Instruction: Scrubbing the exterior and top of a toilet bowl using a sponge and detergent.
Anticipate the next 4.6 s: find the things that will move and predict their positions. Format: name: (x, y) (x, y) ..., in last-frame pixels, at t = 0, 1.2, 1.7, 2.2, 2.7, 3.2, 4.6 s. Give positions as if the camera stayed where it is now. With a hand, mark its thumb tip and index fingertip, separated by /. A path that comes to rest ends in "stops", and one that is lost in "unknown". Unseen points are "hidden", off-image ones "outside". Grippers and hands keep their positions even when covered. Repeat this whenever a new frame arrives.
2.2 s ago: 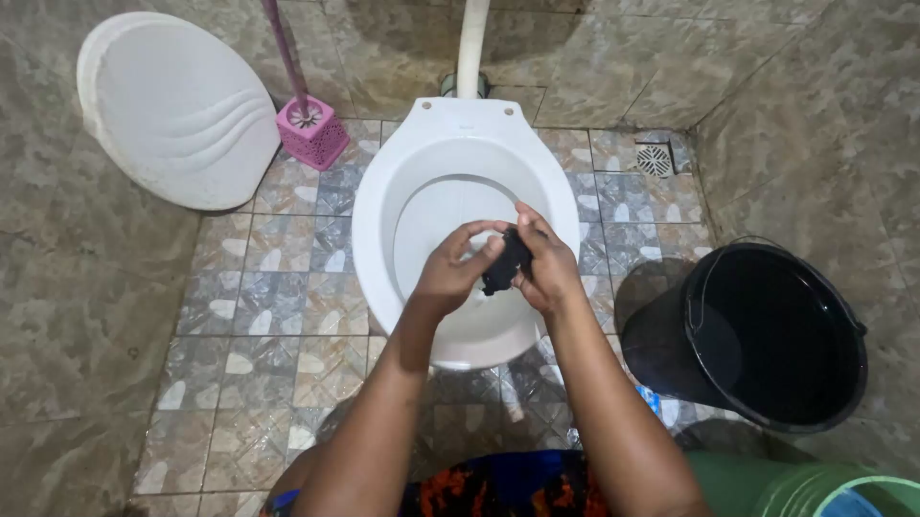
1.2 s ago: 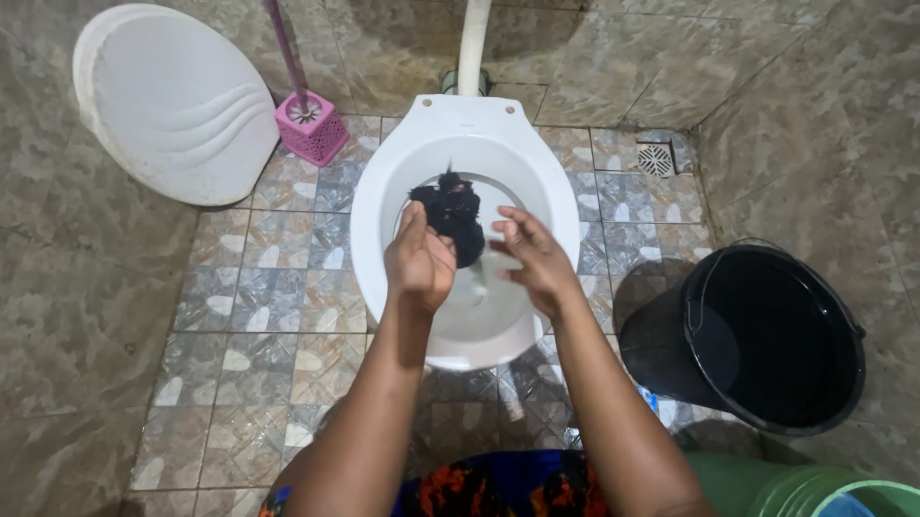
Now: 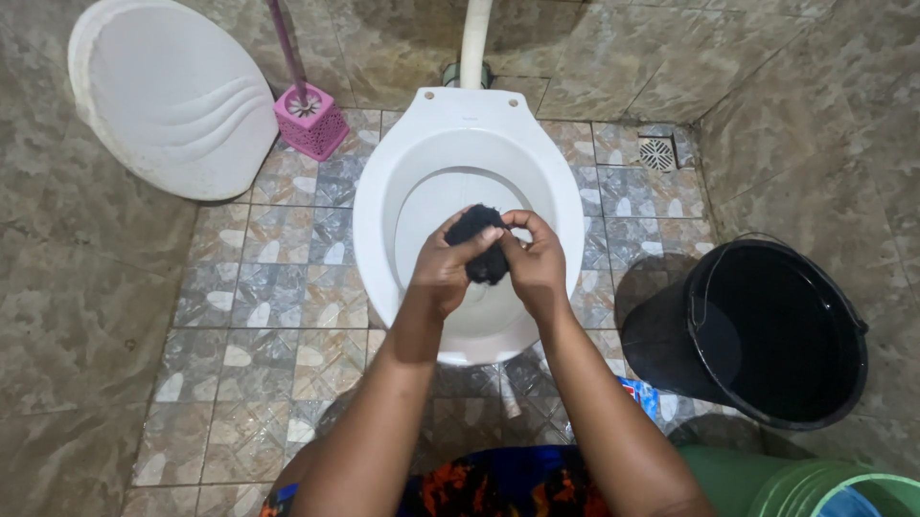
black scrubbing sponge: (480, 241) (475, 234) (464, 229) (449, 225) (426, 213) (438, 227) (634, 372)
blue Magik detergent packet: (638, 398) (638, 398) (629, 399) (624, 400) (618, 400) (622, 407) (660, 426)
left hand: (487, 229)/(488, 210) (460, 215)/(471, 212) (479, 228)/(476, 214) (459, 222)/(454, 210) (427, 220)/(430, 198) (439, 235)/(444, 212) (626, 374)/(636, 364)
right hand: (499, 232)/(498, 222) (508, 227)/(501, 212) (540, 229)/(550, 197) (643, 401)/(639, 397) (629, 413)/(614, 421) (616, 408)/(605, 413) (657, 444)/(664, 435)

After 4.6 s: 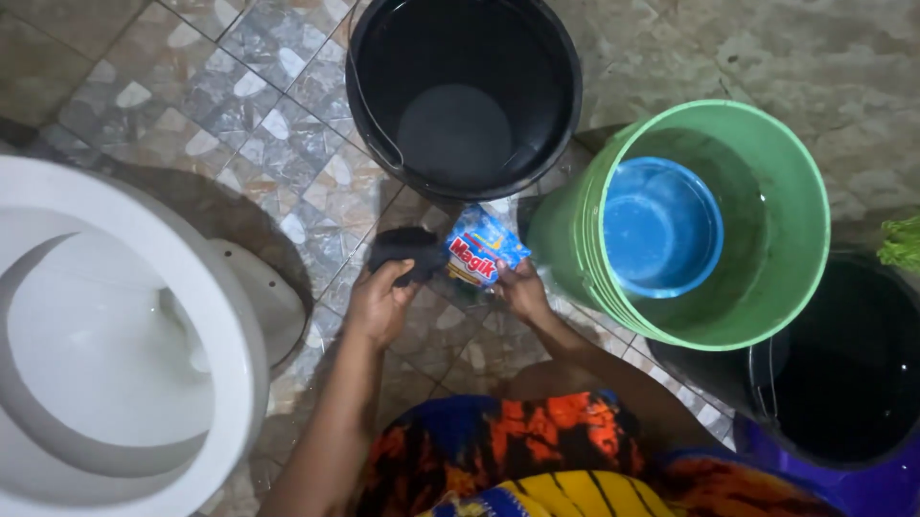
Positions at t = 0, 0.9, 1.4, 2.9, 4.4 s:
black scrubbing sponge: (407, 253) (319, 251) (190, 288) outside (88, 369)
blue Magik detergent packet: (482, 251) (423, 280) (320, 278) outside outside
left hand: (401, 264)/(403, 243) (318, 271)/(321, 236) (184, 305)/(184, 268) (11, 424)/outside (39, 392)/(81, 349)
right hand: (496, 260)/(498, 245) (474, 275)/(462, 249) (389, 249)/(359, 207) (104, 329)/(71, 319) (7, 384)/(7, 310)

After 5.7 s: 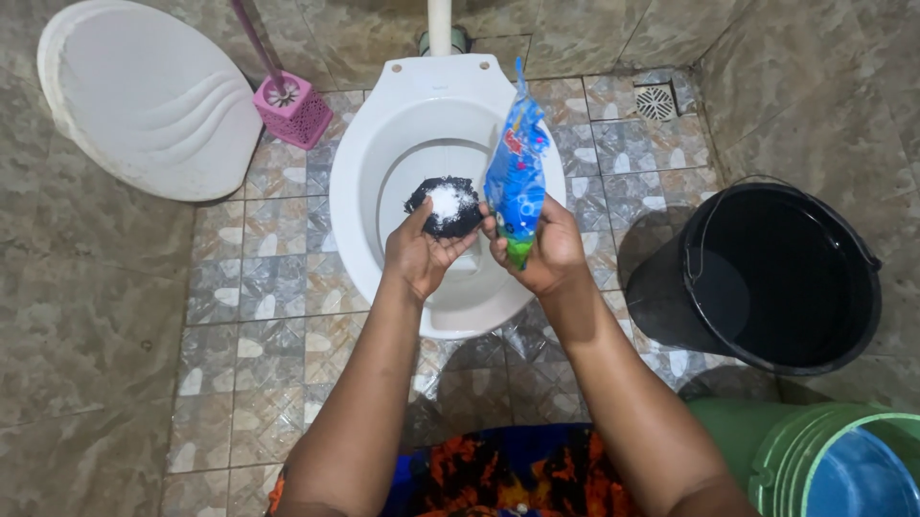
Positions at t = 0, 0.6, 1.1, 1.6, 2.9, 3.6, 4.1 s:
black scrubbing sponge: (444, 207) (439, 203) (419, 205) (415, 204) (423, 203) (420, 202) (433, 203)
blue Magik detergent packet: (517, 169) (656, 159) (687, 287) (629, 323) (640, 382) (680, 377) (675, 380)
left hand: (427, 198)/(453, 193) (421, 194)/(441, 188) (403, 197)/(420, 190) (398, 196)/(417, 191) (406, 192)/(429, 186) (403, 189)/(424, 185) (416, 189)/(438, 189)
right hand: (530, 187)/(493, 192) (641, 190)/(594, 186) (681, 298)/(632, 300) (630, 331)/(594, 329) (620, 406)/(640, 392) (657, 378)/(687, 404) (617, 402)/(621, 386)

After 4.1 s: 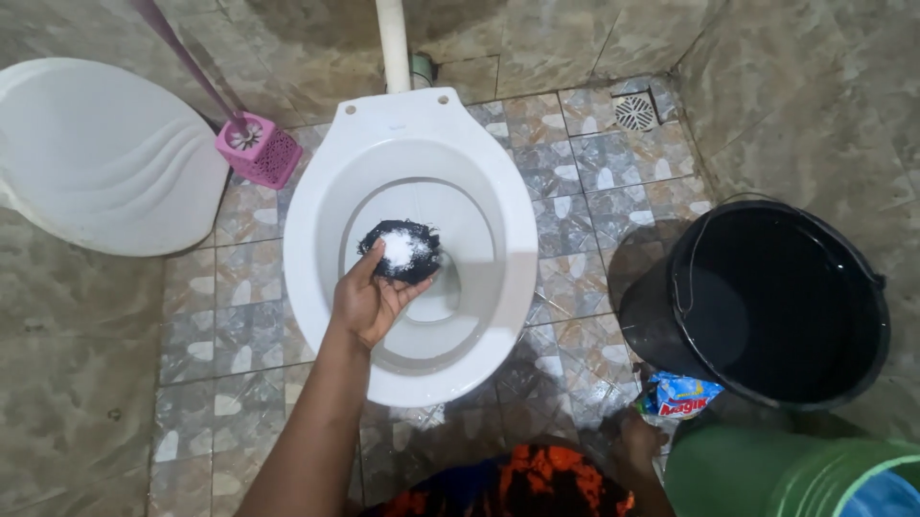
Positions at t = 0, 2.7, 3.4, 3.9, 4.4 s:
black scrubbing sponge: (401, 250) (406, 186) (420, 158) (422, 160) (422, 168)
small blue plastic basin: (887, 497) hidden (429, 9) (353, 5) (343, 18)
left hand: (381, 239)/(407, 233) (381, 178)/(409, 171) (386, 148)/(423, 145) (393, 150)/(425, 144) (409, 151)/(433, 150)

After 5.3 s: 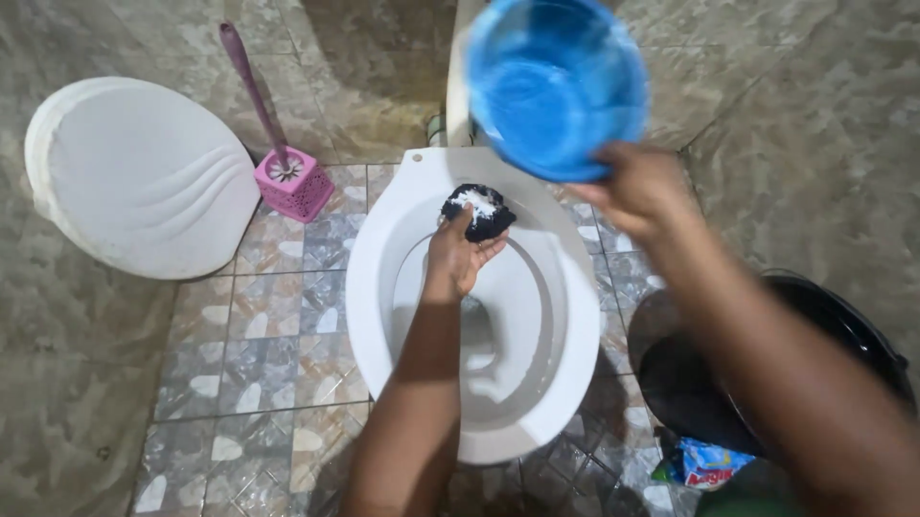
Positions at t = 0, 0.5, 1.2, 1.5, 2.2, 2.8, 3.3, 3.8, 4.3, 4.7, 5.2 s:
black scrubbing sponge: (479, 211) (477, 203) (475, 202) (475, 199) (484, 212) (471, 190) (482, 164) (488, 161) (493, 165) (492, 180) (499, 182)
left hand: (467, 207)/(475, 204) (464, 198)/(476, 195) (462, 193)/(474, 193) (447, 186)/(474, 188) (462, 200)/(468, 203) (432, 190)/(427, 187) (440, 221)/(388, 194) stops

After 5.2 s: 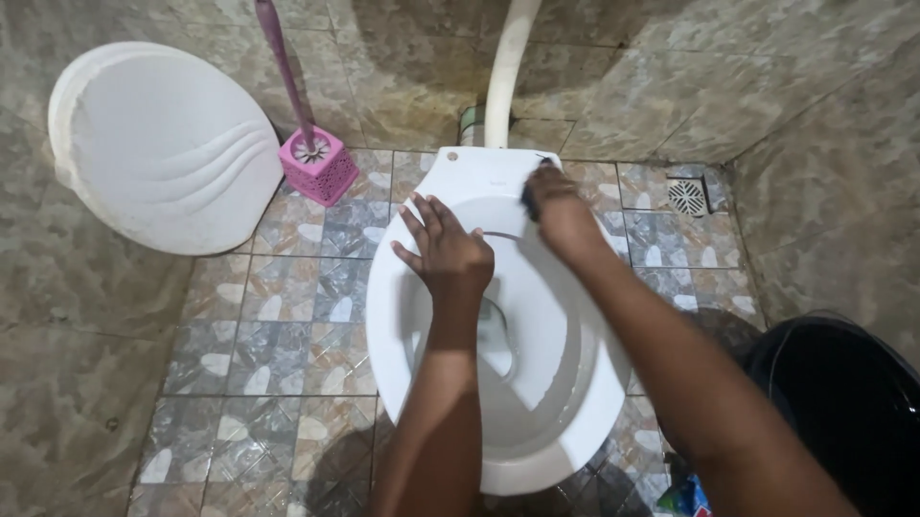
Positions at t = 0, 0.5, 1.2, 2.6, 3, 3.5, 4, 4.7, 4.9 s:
black scrubbing sponge: (538, 190) (547, 188) (542, 166) (458, 168) (485, 156) (501, 168) (491, 177) (508, 167) (481, 160)
right hand: (537, 202)/(525, 174) (542, 197)/(533, 175) (539, 169)/(534, 147) (461, 179)/(449, 159) (482, 156)/(473, 141) (492, 165)/(483, 148) (488, 187)/(469, 163) (498, 165)/(493, 146) (482, 166)/(477, 147)

